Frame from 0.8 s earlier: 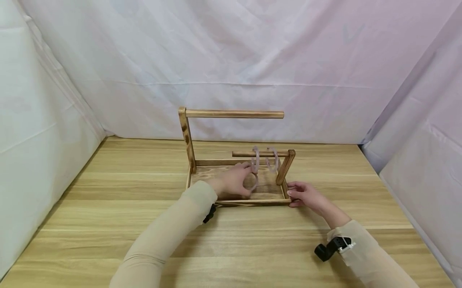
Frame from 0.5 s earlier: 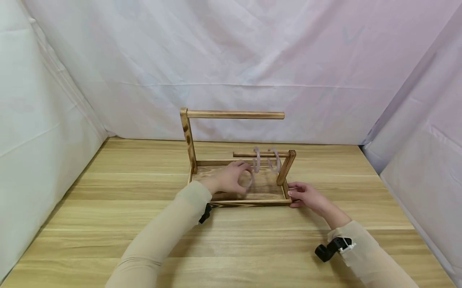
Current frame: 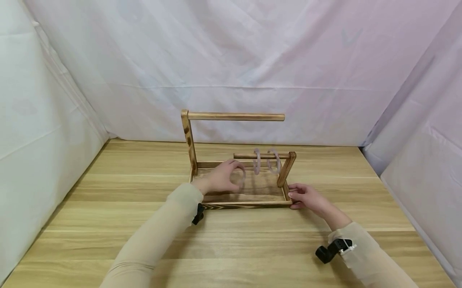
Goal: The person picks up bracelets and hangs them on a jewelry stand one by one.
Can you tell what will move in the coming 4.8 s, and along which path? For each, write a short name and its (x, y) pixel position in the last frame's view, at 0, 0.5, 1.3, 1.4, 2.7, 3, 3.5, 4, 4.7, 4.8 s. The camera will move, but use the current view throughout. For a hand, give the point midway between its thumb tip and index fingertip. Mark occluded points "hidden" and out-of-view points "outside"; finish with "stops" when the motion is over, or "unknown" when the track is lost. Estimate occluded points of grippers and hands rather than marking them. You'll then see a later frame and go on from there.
translucent pale pink bangle: (238, 178) (232, 174) (225, 168) (225, 167) (224, 161) (225, 160) (229, 159) (238, 158) (243, 158) (243, 158)
left hand: (244, 180) (237, 174) (230, 167) (229, 167) (226, 159) (227, 158) (232, 157) (241, 156) (245, 156) (246, 156)

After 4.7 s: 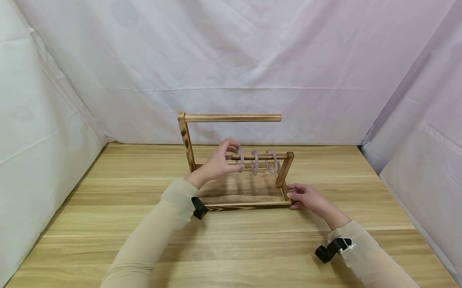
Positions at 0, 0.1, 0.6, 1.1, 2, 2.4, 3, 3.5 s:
left hand: (243, 157) (244, 157) (247, 158) (247, 158) (249, 159) (246, 159) (236, 163) (229, 167)

